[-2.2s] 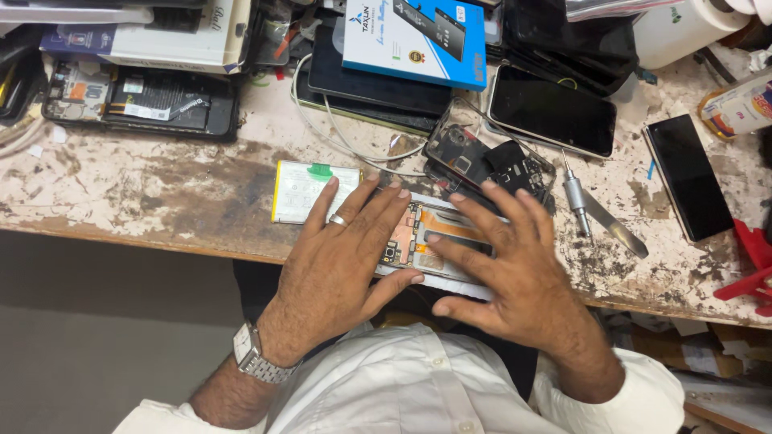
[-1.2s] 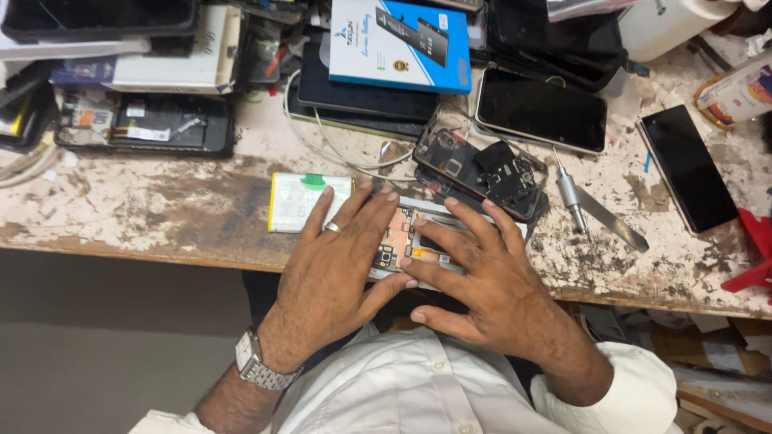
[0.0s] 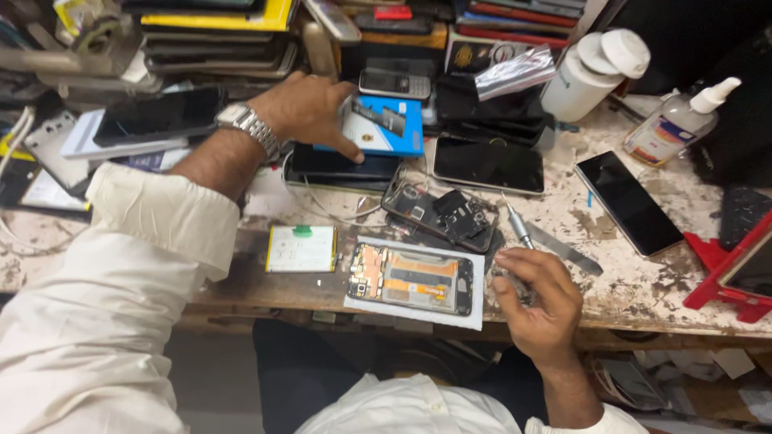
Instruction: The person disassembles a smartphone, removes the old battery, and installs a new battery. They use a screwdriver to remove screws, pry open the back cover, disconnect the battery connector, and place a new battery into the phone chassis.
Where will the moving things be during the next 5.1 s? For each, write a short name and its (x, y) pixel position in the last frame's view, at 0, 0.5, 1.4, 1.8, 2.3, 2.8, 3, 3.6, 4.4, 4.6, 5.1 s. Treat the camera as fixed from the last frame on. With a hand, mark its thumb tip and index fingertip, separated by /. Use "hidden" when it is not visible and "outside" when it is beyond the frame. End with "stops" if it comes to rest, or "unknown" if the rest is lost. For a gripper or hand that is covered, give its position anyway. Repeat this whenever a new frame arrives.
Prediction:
blue and white battery box: (376, 125) (341, 110) (392, 218) (386, 218) (364, 201) (343, 194) (341, 192) (344, 195) (328, 194) (327, 191) (268, 169)
left hand: (361, 164)/(356, 92) (320, 163)/(299, 78) (417, 312)/(339, 144) (444, 282)/(373, 131) (433, 242)/(415, 139) (393, 243)/(412, 143) (390, 252)/(411, 148) (371, 276)/(408, 155) (382, 261)/(392, 145) (383, 237)/(398, 142) (334, 213)/(318, 99)
right hand: (495, 275)/(501, 259) (501, 266)/(506, 253) (450, 245)/(422, 227) (465, 250)/(460, 218) (441, 231)/(451, 165) (423, 211)/(426, 181) (424, 210)/(427, 175) (416, 207)/(423, 151) (417, 213)/(411, 200) (406, 209)/(403, 199) (424, 171)/(415, 170)

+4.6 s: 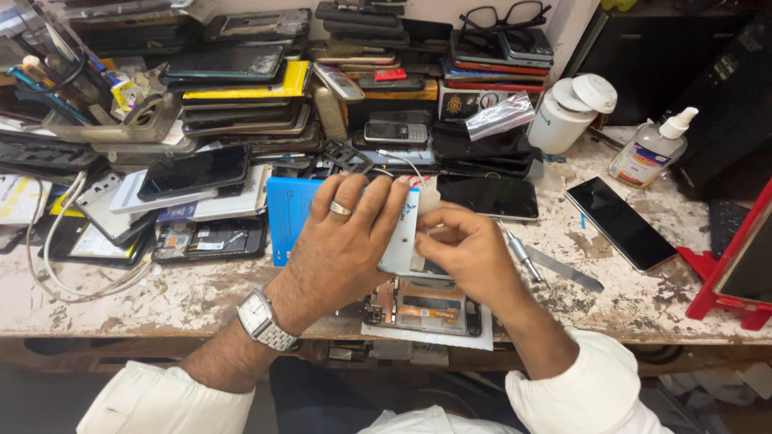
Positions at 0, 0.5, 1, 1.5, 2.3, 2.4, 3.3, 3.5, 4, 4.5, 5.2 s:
blue and white battery box: (344, 225) (294, 209) (311, 175) (321, 197) (327, 198) (331, 201) (317, 195) (316, 194) (320, 189) (326, 191) (320, 188)
left hand: (395, 263)/(403, 179) (351, 245)/(335, 149) (358, 207)/(279, 111) (259, 142)/(338, 147) (270, 154)/(345, 164) (265, 158)/(357, 168) (261, 158)/(329, 158) (269, 156)/(332, 161) (275, 153)/(329, 155) (283, 155)/(324, 160) (279, 152)/(320, 159)
right hand: (414, 237)/(411, 229) (427, 203)/(419, 203) (389, 254)/(387, 214) (386, 256)/(385, 236) (381, 234)/(390, 227) (375, 236)/(384, 232) (385, 222)/(374, 205) (397, 210)/(379, 201) (407, 206)/(400, 189) (407, 201)/(391, 182) (396, 212)/(383, 178)

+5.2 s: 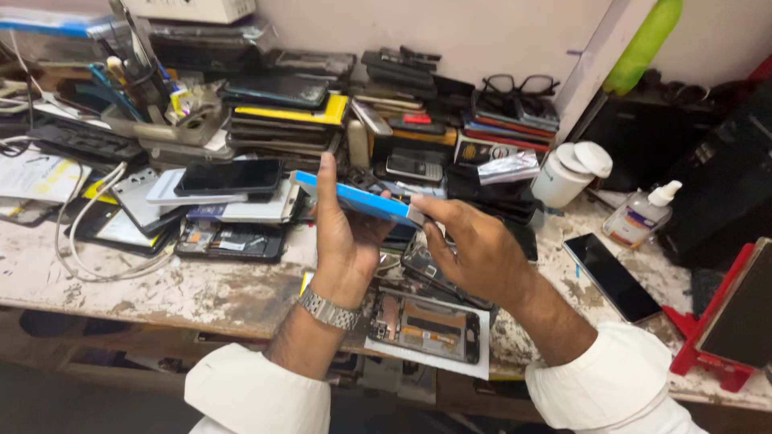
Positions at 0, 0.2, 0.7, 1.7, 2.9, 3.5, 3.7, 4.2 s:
blue and white battery box: (356, 200) (356, 203) (352, 201) (361, 205) (350, 197) (344, 198) (346, 199) (345, 180)
left hand: (324, 165)/(354, 178) (328, 162)/(348, 180) (332, 168)/(344, 177) (345, 171)/(361, 182) (335, 167)/(320, 186) (334, 168)/(308, 176) (334, 170)/(319, 180) (329, 147)/(310, 158)
right hand: (422, 228)/(419, 195) (418, 236)/(412, 195) (415, 214)/(416, 202) (417, 241)/(406, 227) (431, 215)/(423, 204) (412, 222)/(420, 214) (408, 222)/(413, 210) (415, 211)/(417, 202)

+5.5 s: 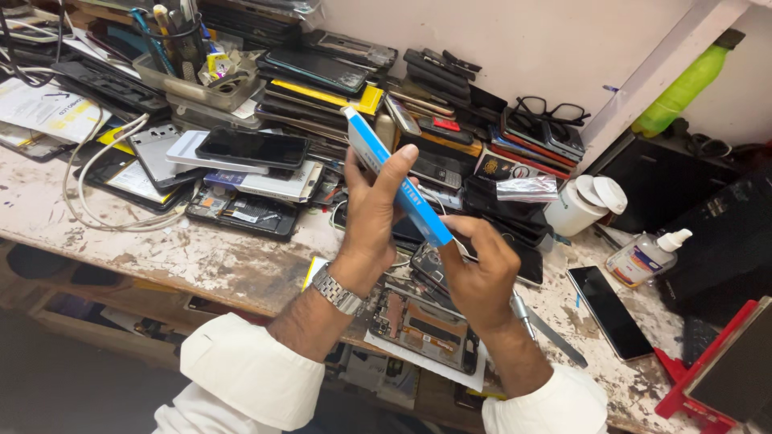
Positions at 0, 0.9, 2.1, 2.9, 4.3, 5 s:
blue and white battery box: (398, 178) (408, 204) (408, 201) (352, 218) (316, 236) (316, 236)
white folding inner battery case: hidden hidden hidden (421, 207) (369, 245) (368, 231)
left hand: (409, 156)/(364, 139) (402, 165)/(359, 123) (426, 176)/(342, 110) (395, 261)/(428, 158) (367, 250)/(355, 217) (311, 248)/(353, 223)
right hand: (436, 230)/(445, 219) (444, 253)/(446, 244) (439, 248)/(446, 240) (460, 210)/(461, 221) (402, 319)/(401, 284) (405, 259)/(407, 242)

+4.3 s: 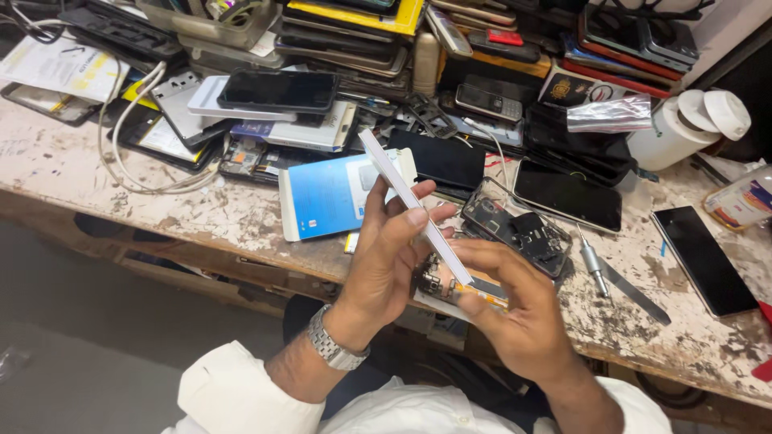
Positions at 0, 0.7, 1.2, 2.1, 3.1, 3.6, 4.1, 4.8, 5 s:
white folding inner battery case: (416, 207) (413, 189) (415, 169) (383, 138) (387, 182) stops
white printed battery sleeve: hidden (386, 199) (377, 186) (546, 148) (539, 247) (482, 238) (477, 239) (490, 224) (498, 238)
silver battery with yellow edges and green tab: hidden hidden hidden hidden hidden (473, 238) (468, 238) (482, 228) (492, 242)
left hand: (414, 214)/(397, 168) (349, 213)/(395, 176) (354, 191)/(389, 163) (385, 181)/(378, 96) (462, 252)/(458, 214) (451, 222)/(460, 219) (446, 223)/(455, 219) (456, 201)/(468, 195) (492, 209)/(496, 200)
right hand: (457, 289)/(455, 250) (458, 218)/(460, 198) (399, 221)/(398, 203) (604, 151)/(599, 134) (578, 259)/(578, 253) (557, 259)/(574, 247) (514, 270)/(518, 254) (531, 266)/(504, 246) (511, 275)/(492, 247)

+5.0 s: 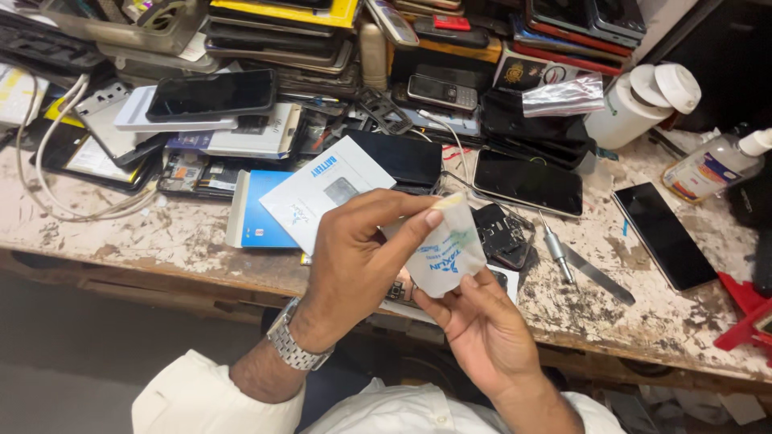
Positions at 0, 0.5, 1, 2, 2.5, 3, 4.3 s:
white printed battery sleeve: (444, 245) (453, 261) (432, 243) (295, 109) stops
silver battery with yellow edges and green tab: (444, 245) (448, 271) (431, 290) (479, 298) (480, 299) (547, 323) (540, 308)
opened smartphone chassis: (416, 289) (416, 289) (416, 289) (416, 289) (416, 289) (435, 278) (458, 286)
left hand: (433, 215)/(439, 204) (459, 235)/(454, 224) (411, 203)/(408, 209) (447, 306)/(458, 296) (448, 318)/(452, 307) (383, 313)/(371, 272) (432, 272)/(439, 239)
right hand: (470, 276)/(451, 246) (453, 289)/(439, 258) (439, 295)/(422, 269) (502, 284)/(501, 259) (497, 292)/(496, 269) (554, 331)/(552, 315) (557, 315)/(568, 281)

